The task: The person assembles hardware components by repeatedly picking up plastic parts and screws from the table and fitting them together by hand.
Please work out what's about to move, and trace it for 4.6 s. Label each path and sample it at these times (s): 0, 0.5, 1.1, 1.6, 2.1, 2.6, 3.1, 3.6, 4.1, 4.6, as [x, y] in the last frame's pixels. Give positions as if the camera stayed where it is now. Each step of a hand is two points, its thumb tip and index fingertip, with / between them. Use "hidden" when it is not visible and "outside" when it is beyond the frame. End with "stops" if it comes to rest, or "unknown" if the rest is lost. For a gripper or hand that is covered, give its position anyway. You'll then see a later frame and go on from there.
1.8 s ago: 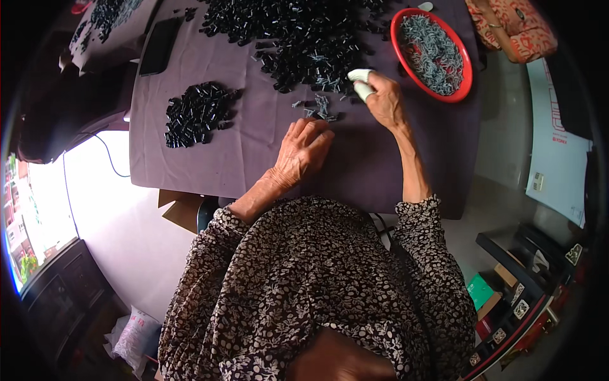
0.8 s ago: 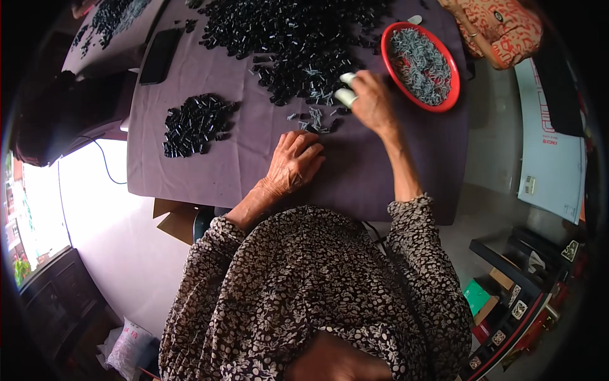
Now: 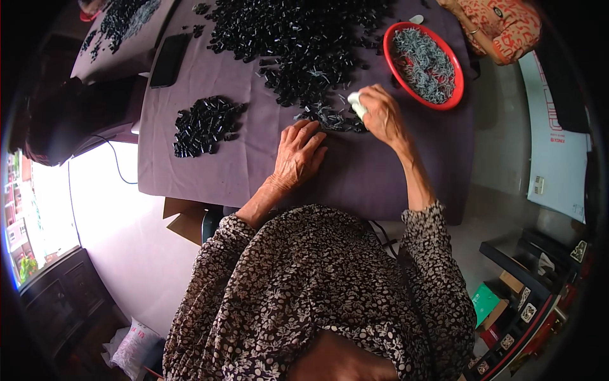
small black plastic part: hidden hidden [330, 137] [316, 129] [309, 94] [319, 89] [323, 92] [322, 90] [318, 90] [314, 92]
right hand: [362, 108]/[355, 100] [345, 87]/[344, 86] [339, 141]/[339, 133] [365, 87]/[357, 83] [363, 77]/[359, 74] [338, 81]/[330, 76] [333, 87]/[330, 80] [331, 87]/[328, 80] [331, 87]/[327, 80] [327, 90]/[323, 81]

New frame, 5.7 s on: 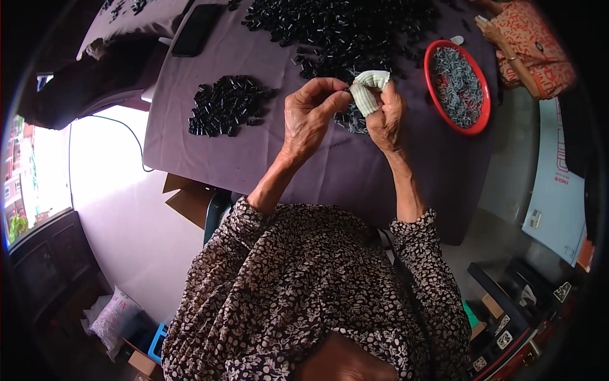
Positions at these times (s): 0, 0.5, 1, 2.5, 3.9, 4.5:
right hand: [360, 92]/[359, 82] [359, 87]/[361, 82] [348, 90]/[347, 82] [359, 94]/[359, 83] [385, 97]/[367, 79] [379, 96]/[362, 82]

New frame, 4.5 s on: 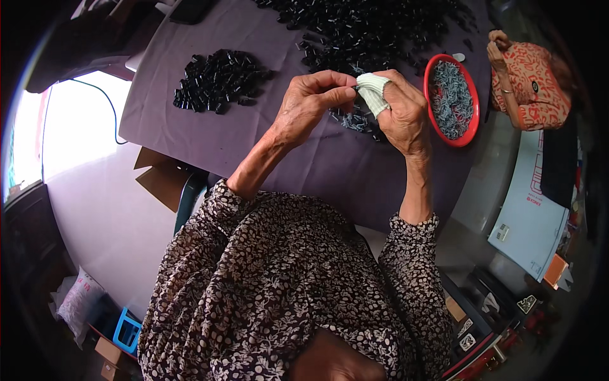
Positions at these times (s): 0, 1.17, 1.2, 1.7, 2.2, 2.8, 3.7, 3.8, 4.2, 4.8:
small black plastic part: [355, 88] hidden hidden [356, 84] [358, 86] [357, 88] [349, 82] [349, 83] [363, 86] [394, 61]
small grey pin: hidden hidden hidden hidden [365, 84] [362, 85] [352, 76] [352, 77] [367, 83] [399, 58]
black plastic cap: hidden hidden hidden hidden hidden hidden hidden [395, 112] [410, 100] [421, 56]
left hand: [351, 90]/[357, 84] [355, 85]/[361, 88] [356, 86]/[362, 90] [347, 81]/[350, 81] [356, 93]/[361, 83] [355, 95]/[358, 83] [347, 86]/[350, 82] [347, 86]/[350, 82] [360, 91]/[363, 85] [392, 67]/[394, 59]
right hand: [382, 96]/[370, 79] [382, 98]/[366, 79] [383, 99]/[367, 79] [374, 95]/[362, 72] [381, 94]/[374, 79] [375, 94]/[371, 79] [400, 114]/[399, 103] [398, 115]/[395, 105] [409, 104]/[412, 95] [432, 64]/[418, 49]

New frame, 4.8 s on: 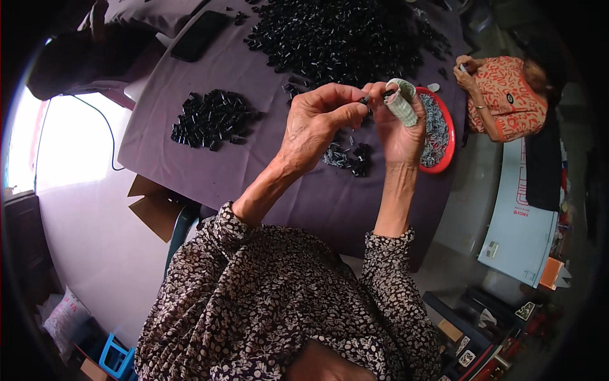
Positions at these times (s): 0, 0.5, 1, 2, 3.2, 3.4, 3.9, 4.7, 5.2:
black plastic cap: [388, 93] [372, 95] [364, 101] [358, 105] hidden hidden hidden hidden hidden
left hand: [362, 107]/[365, 99] [358, 108]/[357, 98] [355, 110]/[354, 99] [347, 102]/[350, 108] [341, 142]/[341, 146] [334, 152]/[334, 155] [330, 179]/[329, 180] [238, 120]/[235, 114] [230, 120]/[227, 110]
right hand: [398, 100]/[386, 88] [383, 100]/[378, 86] [372, 106]/[372, 91] [357, 116]/[359, 91] [350, 144]/[352, 145] [337, 152]/[344, 153] [332, 176]/[341, 178] [338, 142]/[335, 136] [366, 136]/[360, 127]

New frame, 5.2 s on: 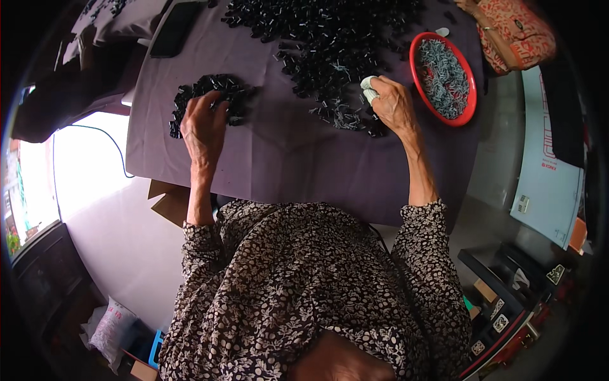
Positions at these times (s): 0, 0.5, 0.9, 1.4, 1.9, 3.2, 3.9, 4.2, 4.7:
small black plastic part: hidden hidden [344, 84] [325, 78] [321, 86] [350, 78] [332, 73] [342, 79] [359, 83]
small grey pin: hidden hidden hidden hidden [362, 87] [350, 72] [337, 68] [347, 74] [363, 79]
black plastic cap: hidden hidden hidden hidden hidden hidden [383, 106] [391, 84] [379, 72]
left hand: [225, 104]/[219, 94] [313, 129]/[315, 119] [342, 87]/[337, 81] [316, 75]/[322, 75] [316, 86]/[319, 80] [342, 80]/[345, 72] [332, 76]/[334, 68] [341, 81]/[343, 75] [356, 88]/[359, 82]
right hand: [377, 92]/[368, 83] [352, 90]/[352, 90] [353, 88]/[352, 80] [368, 93]/[370, 91] [368, 88]/[367, 85] [353, 67]/[350, 53] [385, 106]/[383, 100] [390, 88]/[390, 80] [397, 72]/[382, 62]

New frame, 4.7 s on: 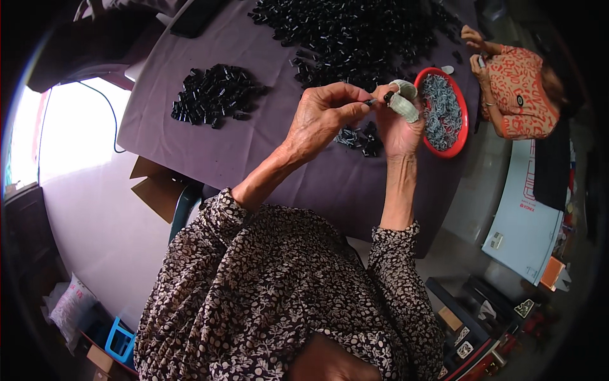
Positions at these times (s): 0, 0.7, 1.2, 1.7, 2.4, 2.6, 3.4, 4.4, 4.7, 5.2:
small black plastic part: [368, 103] [362, 96] [359, 96] [356, 86] [352, 97] hidden hidden hidden hidden hidden
black plastic cap: [388, 96] [368, 92] [363, 93] [359, 86] hidden hidden hidden hidden hidden hidden
left hand: [366, 106]/[369, 101] [360, 102]/[362, 93] [355, 101]/[357, 94] [351, 88]/[352, 91] [348, 95]/[351, 98] [354, 105]/[356, 108] [360, 123]/[359, 128] [246, 100]/[244, 82] [253, 109]/[254, 95] [322, 140]/[318, 138]
right hand: [404, 99]/[393, 88] [377, 98]/[375, 84] [374, 99]/[368, 86] [369, 100]/[369, 80] [359, 108]/[362, 101] [362, 112]/[366, 109] [357, 124]/[370, 126] [382, 124]/[379, 116] [368, 113]/[371, 110] [351, 137]/[354, 134]

